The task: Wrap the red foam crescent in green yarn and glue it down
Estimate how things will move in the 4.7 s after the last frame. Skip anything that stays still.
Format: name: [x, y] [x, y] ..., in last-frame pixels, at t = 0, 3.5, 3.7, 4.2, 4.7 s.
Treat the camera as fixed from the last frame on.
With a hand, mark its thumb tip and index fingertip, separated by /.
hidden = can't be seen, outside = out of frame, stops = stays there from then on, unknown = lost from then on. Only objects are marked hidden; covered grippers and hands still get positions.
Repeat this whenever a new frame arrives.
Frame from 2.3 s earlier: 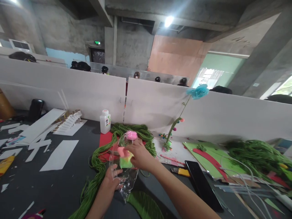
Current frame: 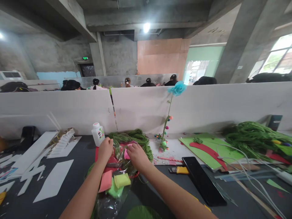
pink clay packet: [127, 155] [126, 203] [133, 213] outside outside
green yarn-wrapped crescent: [141, 214] outside outside outside outside
left hand: [115, 141]/[113, 138] [129, 203]/[126, 198] [132, 207]/[132, 204] outside outside
right hand: [128, 153]/[128, 148] outside outside outside outside

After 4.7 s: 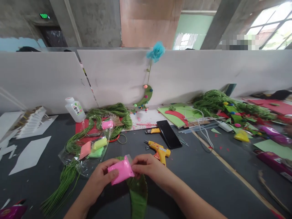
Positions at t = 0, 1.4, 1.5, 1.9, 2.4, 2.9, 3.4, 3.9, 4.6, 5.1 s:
pink clay packet: [121, 171] [113, 159] [114, 159] [106, 151] [106, 151] [102, 150] [121, 163] [137, 144] [138, 145] [132, 157]
green yarn-wrapped crescent: [139, 192] [139, 192] [139, 192] [139, 192] [139, 192] [135, 191] [129, 177] [132, 171] [135, 173] [133, 185]
yellow hot glue gun: [161, 151] [149, 143] [149, 143] [147, 140] [146, 138] stops
left hand: [120, 167]/[124, 165] [111, 157]/[113, 155] [111, 156]/[113, 155] [102, 149]/[104, 151] [102, 148]/[103, 153] [97, 148]/[100, 151] [119, 160]/[121, 162] [126, 170]/[128, 164] [125, 171]/[129, 162] [133, 165]/[131, 174]
right hand: [131, 169]/[132, 171] [154, 149]/[154, 150] [154, 151]/[154, 152] [150, 152]/[151, 151] [150, 153]/[149, 154] [126, 183]/[121, 174] [132, 161]/[130, 163] [143, 146]/[145, 151] [146, 147]/[147, 152] [136, 171]/[139, 175]

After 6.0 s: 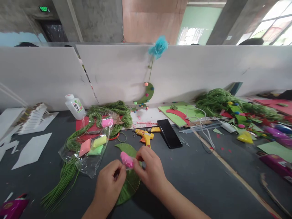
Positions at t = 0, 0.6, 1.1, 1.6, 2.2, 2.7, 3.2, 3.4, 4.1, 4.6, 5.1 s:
pink clay packet: [127, 161] [127, 166] [129, 182] [131, 189] [132, 191] [130, 161] [124, 170] [125, 168] [126, 175] [127, 178] [123, 174]
left hand: [124, 165]/[120, 177] [125, 164]/[124, 168] [125, 167]/[125, 177] [126, 172]/[126, 183] [124, 172]/[124, 187] [125, 164]/[128, 164] [125, 169]/[125, 174] [124, 167]/[126, 163] [124, 180]/[129, 160] [128, 183]/[129, 165] [129, 179]/[129, 173]
right hand: [137, 159]/[139, 163] [132, 164]/[131, 169] [129, 170]/[132, 178] [130, 175]/[135, 181] [130, 172]/[133, 178] [134, 161]/[132, 162] [135, 165]/[133, 167] [134, 164]/[129, 165] [132, 179]/[126, 174] [134, 187]/[127, 183] [132, 176]/[132, 176]

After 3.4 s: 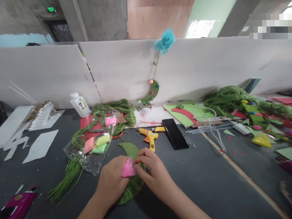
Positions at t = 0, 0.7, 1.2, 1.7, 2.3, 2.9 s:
pink clay packet: [128, 169] [129, 176] [130, 179] [126, 175] [126, 187] [120, 157]
small pink clay ball: hidden hidden hidden [137, 172] [140, 171] [144, 157]
left hand: [127, 168]/[129, 164] [127, 181]/[132, 160] [131, 184]/[132, 166] [132, 181]/[132, 174] [137, 168]/[137, 179] [124, 158]/[123, 150]
right hand: [137, 165]/[132, 166] [135, 181]/[129, 175] [137, 189]/[129, 184] [135, 178]/[135, 178] [137, 175]/[134, 175] [139, 157]/[140, 156]

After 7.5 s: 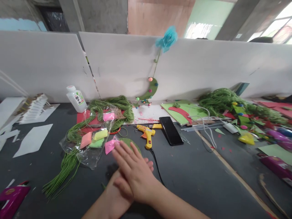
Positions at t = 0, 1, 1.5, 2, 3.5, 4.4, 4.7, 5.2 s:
yellow hot glue gun: [148, 133] [148, 133] [148, 133] [148, 133] [162, 132] [163, 139] [166, 140] [171, 145]
small pink clay ball: hidden [127, 168] [128, 168] [129, 168] [121, 155] [116, 161] [122, 159] [122, 160]
left hand: [125, 158]/[126, 145] [126, 151]/[137, 150] unknown
right hand: [110, 190]/[108, 158] [136, 160]/[128, 139] [111, 196]/[110, 156] [129, 159]/[127, 139] [158, 140]/[157, 139] [158, 147]/[156, 145] [159, 148]/[158, 143] [161, 149]/[161, 145]

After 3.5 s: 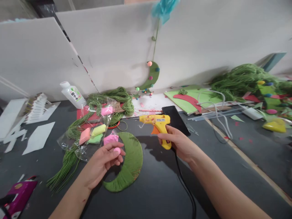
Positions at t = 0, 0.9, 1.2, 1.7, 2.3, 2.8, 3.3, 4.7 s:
yellow hot glue gun: [159, 125] [161, 133] [165, 135] [171, 140] [190, 139] [195, 137] [174, 148] [179, 190]
small pink clay ball: [117, 151] [112, 157] [118, 155] [117, 156] [141, 130] [144, 130] stops
left hand: [122, 150]/[123, 146] [115, 149]/[117, 158] [122, 154]/[124, 151] [121, 151]/[121, 161] [148, 130]/[146, 125] [144, 125]/[142, 121] [119, 148]/[112, 161] [103, 168]/[117, 139]
right hand: [157, 134]/[157, 133] [157, 142]/[156, 139] [159, 142]/[159, 137] [161, 144]/[161, 139] [174, 140]/[174, 135] [178, 140]/[177, 135] [169, 151]/[167, 144] [76, 185]/[81, 150]

